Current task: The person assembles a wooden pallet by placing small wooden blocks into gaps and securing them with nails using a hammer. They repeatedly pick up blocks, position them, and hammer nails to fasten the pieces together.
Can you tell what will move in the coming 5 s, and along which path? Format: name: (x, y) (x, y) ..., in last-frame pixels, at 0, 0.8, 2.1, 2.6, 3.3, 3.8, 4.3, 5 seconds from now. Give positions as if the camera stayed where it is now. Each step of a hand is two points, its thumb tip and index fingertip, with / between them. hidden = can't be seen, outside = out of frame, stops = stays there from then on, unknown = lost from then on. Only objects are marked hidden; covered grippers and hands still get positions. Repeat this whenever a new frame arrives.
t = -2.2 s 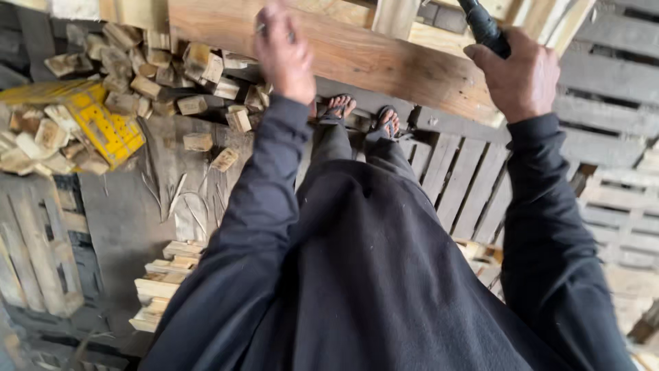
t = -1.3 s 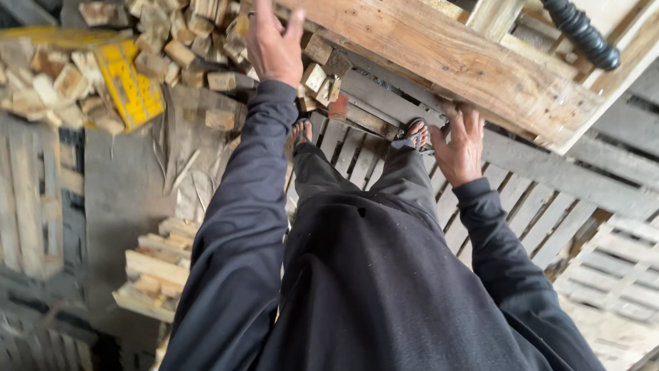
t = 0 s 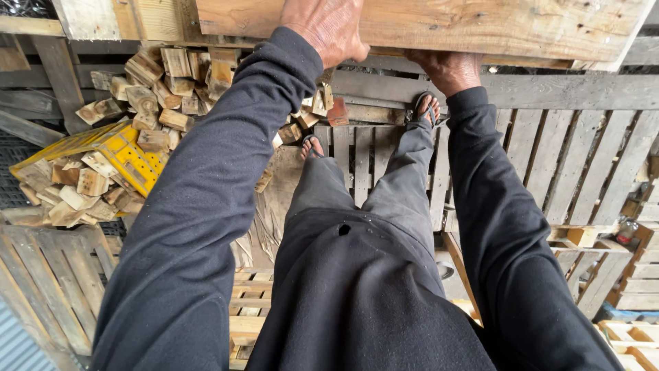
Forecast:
wooden pallet: (432, 21) (431, 31) outside outside (422, 17) (420, 37) (427, 32) (424, 32)
left hand: (364, 44)/(344, 11) (366, 60)/(340, 27) (253, 33)/(236, 17) outside (389, 50)/(362, 3) (372, 66)/(366, 11) (365, 71)/outside (371, 69)/outside
right hand: (402, 44)/(417, 22) (400, 66)/(409, 43) (370, 35)/(355, 60) (367, 36)/(354, 58) (355, 95)/(359, 83) (395, 78)/(401, 51) (394, 75)/(395, 49) (393, 57)/(397, 25)

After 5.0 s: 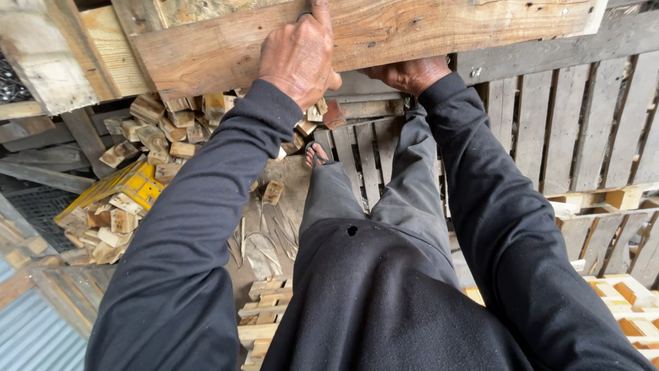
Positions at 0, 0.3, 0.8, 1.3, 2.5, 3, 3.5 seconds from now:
wooden pallet: (376, 29) (362, 25) (362, 25) outside outside outside outside
left hand: (337, 74)/outside (329, 41)/outside (294, 112)/(307, 107) (186, 63)/(211, 78) unknown
right hand: (358, 57)/(358, 21) (393, 115)/(411, 66) (386, 160)/(386, 140) (389, 64)/(422, 3) (384, 56)/outside (370, 65)/(396, 2) (253, 75)/(268, 38)

